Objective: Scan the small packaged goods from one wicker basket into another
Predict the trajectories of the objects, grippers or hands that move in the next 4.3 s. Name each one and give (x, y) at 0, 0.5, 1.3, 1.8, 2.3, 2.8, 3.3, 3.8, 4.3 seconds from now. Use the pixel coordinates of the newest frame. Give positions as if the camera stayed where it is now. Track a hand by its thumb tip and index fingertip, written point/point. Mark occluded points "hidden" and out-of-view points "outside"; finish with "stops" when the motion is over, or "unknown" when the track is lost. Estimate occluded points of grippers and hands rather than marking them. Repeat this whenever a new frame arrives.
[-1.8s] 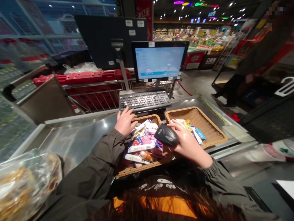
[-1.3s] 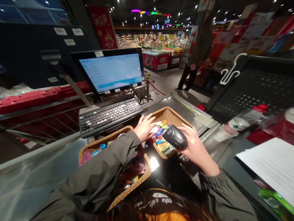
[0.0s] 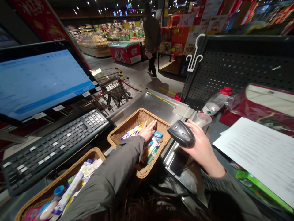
black handheld barcode scanner: (181, 133) (179, 137) (140, 163) outside outside outside (99, 186) (140, 149) (161, 137)
small blue candy box: (158, 135) (157, 141) (87, 144) hidden hidden outside (83, 205) hidden hidden
left hand: (154, 132)/(154, 133) (150, 145)/(153, 140) (80, 149)/(81, 147) outside unknown
right hand: (179, 141)/(179, 131) (178, 145)/(178, 135) (138, 175)/(133, 156) outside outside outside/(55, 220) (106, 198)/(97, 185) (141, 160)/(138, 149) (160, 146)/(160, 135)

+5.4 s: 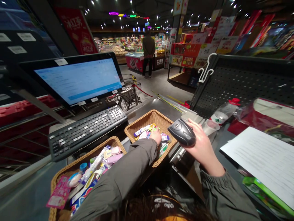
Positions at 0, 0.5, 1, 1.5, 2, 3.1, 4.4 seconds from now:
black handheld barcode scanner: (182, 133) (164, 142) (126, 161) (116, 167) (122, 163) (145, 143) (184, 130)
white and purple stick packet: (164, 138) (133, 116) (90, 132) (76, 140) (85, 149) (109, 156) hidden
left hand: (160, 136)/(163, 135) (123, 125)/(125, 127) (74, 150)/(80, 147) (58, 159)/(65, 155) (72, 165)/(76, 161) (108, 167)/(106, 163) (158, 140)/(160, 136)
right hand: (181, 139)/(180, 130) (164, 150)/(160, 137) (129, 171)/(124, 158) (120, 178)/(113, 167) (125, 174)/(119, 163) (147, 152)/(144, 143) (182, 137)/(182, 129)

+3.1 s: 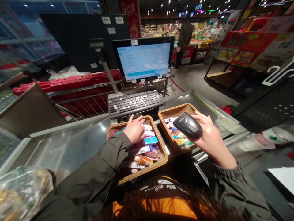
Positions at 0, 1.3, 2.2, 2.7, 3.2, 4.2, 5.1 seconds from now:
black handheld barcode scanner: (187, 125) (231, 128) (195, 130) (174, 134) (166, 134) (171, 130) (211, 122)
blue pen-shaped candy tube: hidden (190, 133) (182, 108) (159, 111) (147, 113) (141, 132) hidden
left hand: (145, 135)/(144, 132) (187, 132)/(189, 130) (168, 107)/(170, 109) (144, 112)/(148, 113) (134, 114)/(137, 116) (132, 131)/(136, 128) (173, 132)/(173, 126)
right hand: (187, 133)/(186, 125) (226, 134)/(229, 127) (199, 136)/(195, 125) (176, 141)/(173, 129) (169, 142)/(165, 129) (173, 138)/(170, 127) (208, 128)/(208, 120)

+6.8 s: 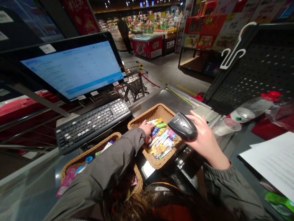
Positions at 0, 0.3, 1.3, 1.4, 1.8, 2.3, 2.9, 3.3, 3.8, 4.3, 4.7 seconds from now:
black handheld barcode scanner: (183, 127) (178, 131) (102, 199) (97, 204) (96, 202) (102, 196) (104, 189) (99, 190) (138, 145) (173, 133) (183, 128)
egg-shaped candy with red and white label: hidden (149, 131) (42, 175) (36, 180) (30, 186) (47, 181) (67, 205) outside hidden hidden hidden
right hand: (180, 135)/(181, 125) (177, 138)/(176, 129) (113, 202)/(92, 195) (108, 207)/(84, 202) (109, 206)/(84, 201) (111, 203)/(94, 194) (111, 198)/(99, 188) (107, 200)/(95, 191) (136, 159)/(136, 144) (173, 141)/(171, 130) (182, 136)/(180, 126)

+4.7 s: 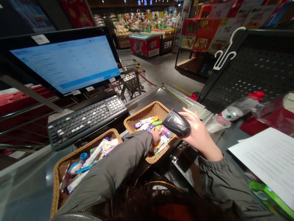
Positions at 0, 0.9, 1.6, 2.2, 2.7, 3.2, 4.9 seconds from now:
black handheld barcode scanner: (177, 123) (139, 147) (80, 200) (83, 200) (106, 177) (121, 165) (179, 124)
orange snack pouch: (157, 144) (88, 122) (3, 189) (5, 187) (78, 178) (122, 178) (125, 175)
left hand: (154, 145)/(159, 142) (73, 120)/(75, 120) outside outside (63, 178)/(63, 180) (117, 172)/(114, 174) unknown
right hand: (176, 131)/(175, 122) (145, 151)/(137, 142) (89, 204)/(73, 196) (91, 206)/(76, 196) (112, 187)/(103, 175) (125, 175)/(119, 161) (178, 131)/(178, 121)

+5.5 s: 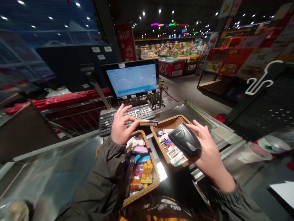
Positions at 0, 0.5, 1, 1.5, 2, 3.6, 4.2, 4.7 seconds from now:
black handheld barcode scanner: (185, 140) (140, 157) (124, 166) (130, 166) (136, 161) (212, 137) (203, 138) (194, 133)
thin brown snack stick: (146, 123) (94, 140) (83, 149) (89, 146) (108, 150) hidden hidden hidden
pale blue and brown snack packet: hidden hidden hidden hidden hidden hidden (184, 144) (171, 130)
left hand: (137, 121)/(135, 123) (83, 143)/(84, 146) (66, 154)/(69, 157) (74, 150)/(77, 153) (97, 151)/(97, 157) (184, 143)/(186, 142) (180, 148)/(180, 147) (167, 126)/(165, 127)
right hand: (186, 146)/(181, 135) (145, 164)/(138, 151) (129, 173)/(119, 160) (133, 173)/(126, 162) (141, 169)/(135, 159) (211, 144)/(211, 133) (202, 145)/(201, 135) (191, 141)/(193, 129)

